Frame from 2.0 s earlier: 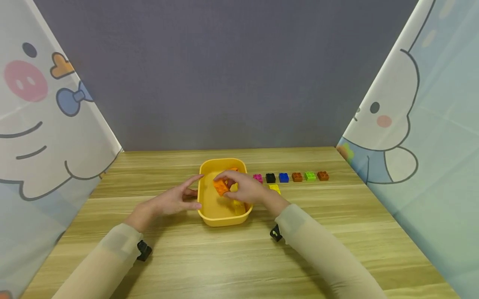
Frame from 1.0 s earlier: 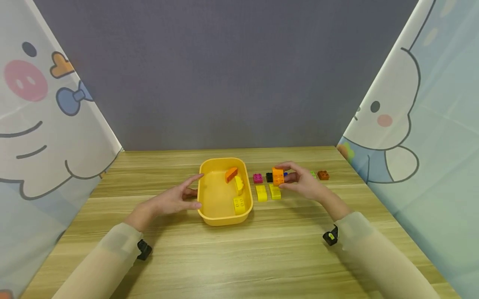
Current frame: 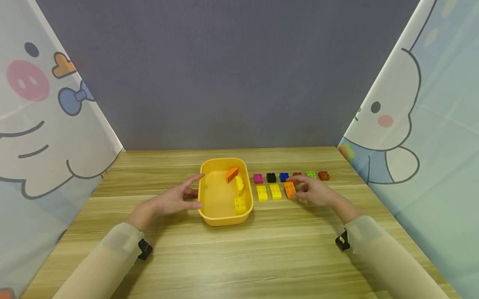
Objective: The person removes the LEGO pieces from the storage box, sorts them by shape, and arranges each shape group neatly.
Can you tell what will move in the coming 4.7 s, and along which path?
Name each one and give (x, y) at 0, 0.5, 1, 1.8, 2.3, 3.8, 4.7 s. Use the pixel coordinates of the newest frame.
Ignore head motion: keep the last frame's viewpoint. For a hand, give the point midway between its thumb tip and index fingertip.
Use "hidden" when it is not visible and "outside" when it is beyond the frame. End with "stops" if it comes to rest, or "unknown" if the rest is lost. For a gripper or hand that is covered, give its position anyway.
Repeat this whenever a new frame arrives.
yellow curved LEGO brick: (239, 204) (239, 204) (239, 204) (239, 204) (239, 204) (225, 207) (223, 204)
right hand: (291, 191) (290, 192) (290, 190) (291, 184) (264, 181) (219, 206) (217, 208)

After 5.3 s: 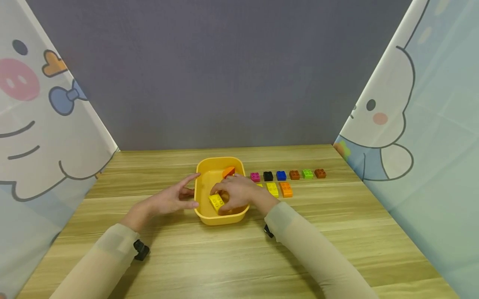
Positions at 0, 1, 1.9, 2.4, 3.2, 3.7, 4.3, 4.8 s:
yellow curved LEGO brick: (217, 203) (215, 188) (263, 173) (290, 176) (301, 191) stops
right hand: (212, 207) (211, 191) (262, 177) (292, 179) (302, 191) (302, 189) (302, 189) (304, 184)

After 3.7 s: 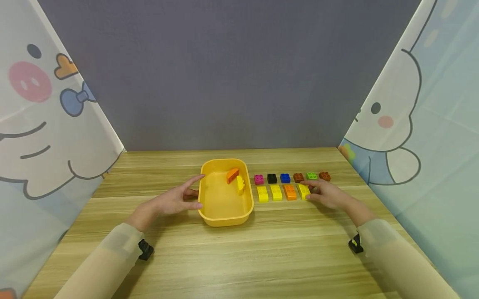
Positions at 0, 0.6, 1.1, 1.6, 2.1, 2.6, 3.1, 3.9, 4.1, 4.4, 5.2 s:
orange curved LEGO brick: (233, 175) (233, 175) (233, 175) (233, 175) (233, 175) (232, 176) (229, 179) (228, 183) (227, 183) (225, 179) (256, 173)
right hand: (306, 192) (306, 192) (308, 187) (284, 181) (239, 175) (224, 176) (223, 185) (223, 187) (222, 185) (221, 183) (253, 176)

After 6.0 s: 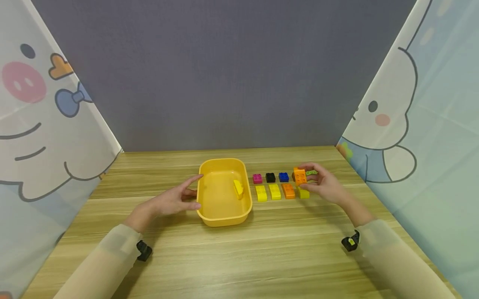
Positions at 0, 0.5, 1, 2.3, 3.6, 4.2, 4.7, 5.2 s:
orange curved LEGO brick: (300, 176) (316, 182) (318, 191) stops
yellow curved LEGO brick: (238, 189) (238, 189) (238, 189) (238, 189) (234, 193) (232, 197) (230, 194) (228, 186)
right hand: (302, 179) (320, 183) (321, 191) (315, 177) (229, 196) (228, 199) (226, 197) (226, 188)

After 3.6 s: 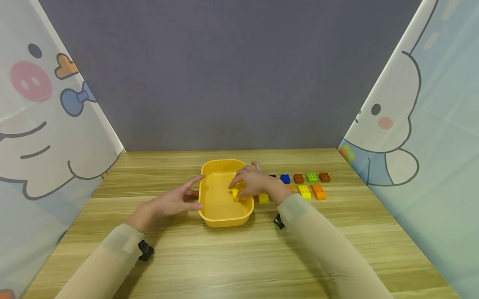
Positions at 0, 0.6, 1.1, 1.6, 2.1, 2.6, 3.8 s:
yellow curved LEGO brick: (236, 194) (234, 198) (232, 195) (230, 187) (238, 176) (265, 176) (335, 193)
right hand: (231, 197) (229, 200) (228, 198) (227, 189) (236, 178) (265, 179) (338, 192)

